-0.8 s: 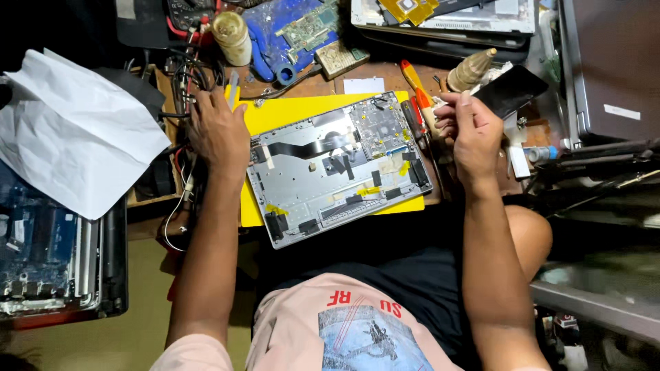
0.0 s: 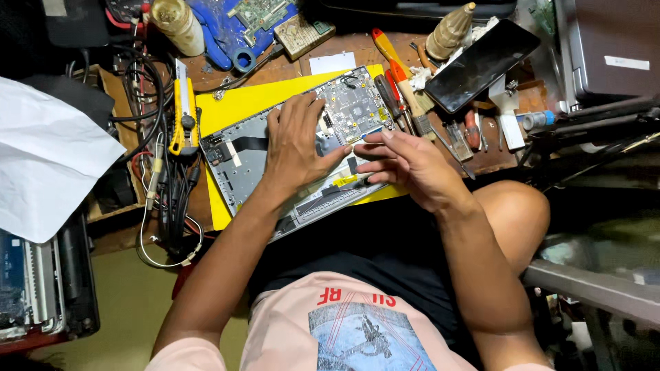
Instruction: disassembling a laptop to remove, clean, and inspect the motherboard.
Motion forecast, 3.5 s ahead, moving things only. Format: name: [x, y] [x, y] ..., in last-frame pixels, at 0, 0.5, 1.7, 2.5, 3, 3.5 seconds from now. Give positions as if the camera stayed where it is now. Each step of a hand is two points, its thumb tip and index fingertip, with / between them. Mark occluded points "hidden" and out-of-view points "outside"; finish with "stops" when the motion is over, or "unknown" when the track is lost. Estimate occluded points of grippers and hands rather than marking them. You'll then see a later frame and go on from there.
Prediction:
left hand: [351, 148]/[324, 101] [350, 144]/[330, 105] [362, 138]/[333, 84] [354, 143]/[334, 90] [361, 144]/[326, 81] [358, 139]/[325, 89]
right hand: [385, 131]/[367, 137] [393, 131]/[369, 135] [419, 114]/[412, 118] [384, 130]/[386, 128] stops

